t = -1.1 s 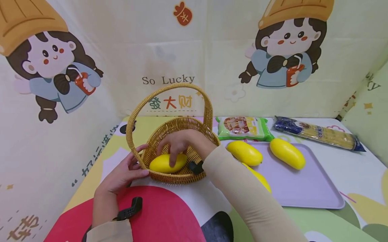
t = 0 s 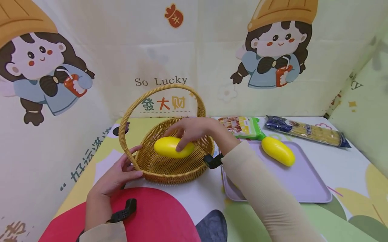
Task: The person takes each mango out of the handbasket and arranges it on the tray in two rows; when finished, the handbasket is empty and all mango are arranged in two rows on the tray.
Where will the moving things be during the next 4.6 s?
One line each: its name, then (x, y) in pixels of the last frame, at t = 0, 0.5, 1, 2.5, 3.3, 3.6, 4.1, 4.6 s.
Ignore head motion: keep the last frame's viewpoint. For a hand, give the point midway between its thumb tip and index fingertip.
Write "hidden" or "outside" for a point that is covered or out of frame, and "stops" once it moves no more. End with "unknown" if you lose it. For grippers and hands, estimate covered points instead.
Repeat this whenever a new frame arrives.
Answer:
yellow mango: (173, 147) (190, 142) (210, 139) (290, 175) (290, 180) stops
right hand: (169, 145) (186, 139) (208, 136) (289, 171) (290, 176) stops

